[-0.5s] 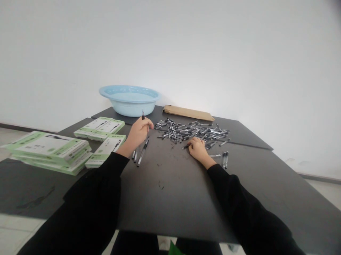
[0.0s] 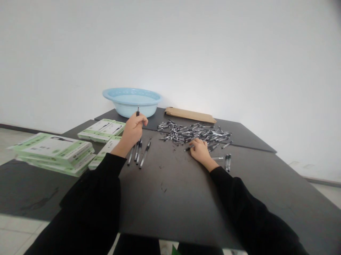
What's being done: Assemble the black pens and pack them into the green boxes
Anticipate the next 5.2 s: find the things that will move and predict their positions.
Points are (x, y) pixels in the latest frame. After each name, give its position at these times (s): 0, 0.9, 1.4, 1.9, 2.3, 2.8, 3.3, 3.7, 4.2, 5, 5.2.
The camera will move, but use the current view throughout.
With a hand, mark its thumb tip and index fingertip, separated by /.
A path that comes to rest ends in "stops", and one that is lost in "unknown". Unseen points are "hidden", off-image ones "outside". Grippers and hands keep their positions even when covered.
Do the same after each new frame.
black gel pen: (146, 120) (145, 119) (155, 127) (161, 135) (165, 138) (176, 152) (179, 155) (179, 157) (179, 157) (183, 156) (183, 155)
small pen tip cone: hidden hidden hidden hidden (176, 136) (193, 146) (191, 149) (188, 153) (189, 153) (192, 150) (192, 149)
right hand: (194, 148)/(189, 146) (176, 142)/(173, 141) (176, 142)/(173, 143) (176, 141)/(173, 143) (178, 137)/(174, 137) (193, 148)/(192, 147) (192, 152)/(191, 151) (190, 154)/(189, 154) (191, 153)/(190, 153) (193, 150)/(191, 151) (193, 149)/(192, 152)

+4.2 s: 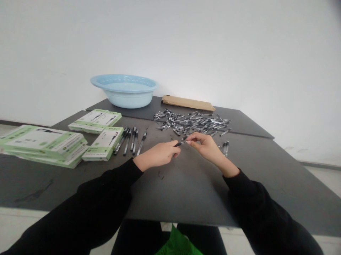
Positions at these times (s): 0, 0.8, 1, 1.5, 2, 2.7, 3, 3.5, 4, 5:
black gel pen: (175, 146) (180, 144) (180, 144) (179, 146) (177, 148) (181, 143) (181, 142) (181, 142) (182, 141) (165, 128)
small pen tip cone: (185, 142) (189, 138) (189, 137) (189, 138) (188, 139) (195, 135) (194, 136) (192, 137) (192, 137) hidden
left hand: (171, 154)/(175, 160) (184, 148)/(182, 151) (182, 142)/(182, 151) (182, 142)/(183, 150) (183, 145)/(183, 150) (183, 142)/(182, 153) (183, 140)/(179, 146) (182, 140)/(180, 145) (184, 142)/(183, 148) (168, 130)/(168, 136)
right hand: (188, 141)/(186, 142) (189, 138)/(188, 140) (190, 137)/(189, 140) (189, 136)/(189, 141) (188, 137)/(189, 142) (194, 133)/(194, 136) (194, 133)/(193, 136) (193, 134)/(192, 137) (191, 134)/(189, 138) (178, 135)/(177, 135)

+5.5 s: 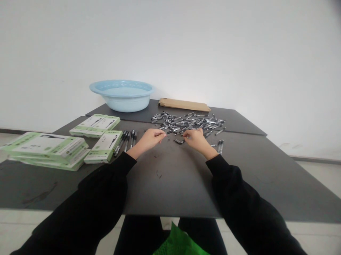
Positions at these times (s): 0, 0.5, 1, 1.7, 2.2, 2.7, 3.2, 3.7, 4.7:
black gel pen: (164, 134) (165, 135) (168, 138) (168, 137) (170, 139) (169, 139) (133, 131) (142, 136) hidden
left hand: (166, 135)/(166, 139) (166, 136)/(166, 140) (168, 139)/(168, 143) (168, 138)/(169, 142) (170, 140)/(170, 145) (170, 140)/(170, 144) (135, 139)/(136, 129) (145, 139)/(138, 131) (154, 140)/(145, 128)
right hand: (184, 138)/(182, 139) (181, 139)/(179, 139) (184, 136)/(182, 134) (185, 135)/(184, 133) (181, 139)/(180, 137) (180, 139)/(179, 137) (178, 147)/(173, 149) (190, 144)/(185, 145) (217, 146)/(221, 148)

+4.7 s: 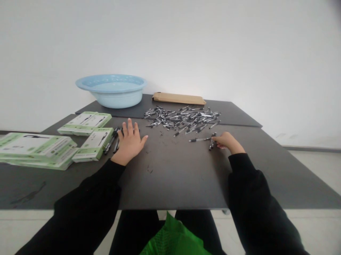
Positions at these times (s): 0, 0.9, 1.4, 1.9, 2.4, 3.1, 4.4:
black gel pen with clear barrel: (212, 142) (175, 135) (168, 136) (164, 133) (174, 138) (176, 142) (177, 144)
thin pen refill: hidden hidden hidden (182, 125) (191, 122) (197, 127) (198, 129)
left hand: (146, 137)/(136, 124) (180, 137)/(181, 138) (169, 139)/(172, 137) (169, 134)/(172, 134) (176, 143)/(179, 144) (177, 146)/(182, 147) (178, 149)/(184, 150)
right hand: (211, 140)/(215, 142) (177, 132)/(177, 136) (186, 126)/(182, 127) (184, 125)/(182, 128) (198, 112)/(198, 117) (205, 112)/(205, 122) (207, 117)/(206, 126)

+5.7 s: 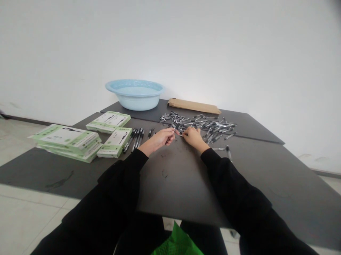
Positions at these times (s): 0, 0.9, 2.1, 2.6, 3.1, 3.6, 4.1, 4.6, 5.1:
black gel pen with clear barrel: (174, 134) (177, 137) (187, 145) (189, 145) (186, 147) (187, 146) (186, 146) (186, 148) (187, 144)
small pen tip cone: (182, 135) (193, 126) (203, 137) (199, 141) (199, 141) (198, 141) (197, 140) (198, 142) (195, 142)
left hand: (176, 132)/(178, 135) (180, 139)/(182, 141) (189, 148)/(192, 151) (191, 150)/(193, 152) (189, 144)/(189, 150) (190, 144)/(187, 148) (189, 146)/(187, 148) (192, 145)/(192, 152) (188, 146)/(186, 152)
right hand: (184, 134)/(183, 136) (194, 128)/(191, 128) (207, 136)/(205, 135) (201, 140)/(198, 139) (199, 139)/(197, 141) (199, 140)/(196, 142) (198, 140)/(197, 143) (198, 141)/(197, 143) (195, 140)/(195, 142)

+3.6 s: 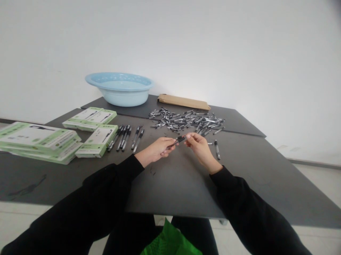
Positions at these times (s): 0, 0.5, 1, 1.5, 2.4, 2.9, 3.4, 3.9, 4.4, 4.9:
black gel pen with clear barrel: (175, 142) (175, 142) (174, 144) (176, 140) (163, 130) (165, 135) (165, 134) (168, 138) (169, 136) (170, 131)
left hand: (178, 140)/(176, 145) (178, 142)/(175, 144) (180, 141)/(181, 148) (177, 142)/(175, 149) (165, 133)/(162, 139) (167, 136)/(165, 142) (168, 137)/(164, 143) (169, 139)/(166, 146) (171, 138)/(167, 145) (172, 133)/(169, 142)
right hand: (187, 135)/(185, 137) (186, 136)/(185, 138) (186, 137)/(186, 139) (184, 136)/(183, 138) (181, 131)/(179, 132) (184, 136)/(185, 136) (185, 133)/(184, 134) (183, 133)/(182, 135) (181, 132)/(181, 134) (176, 129)/(175, 134)

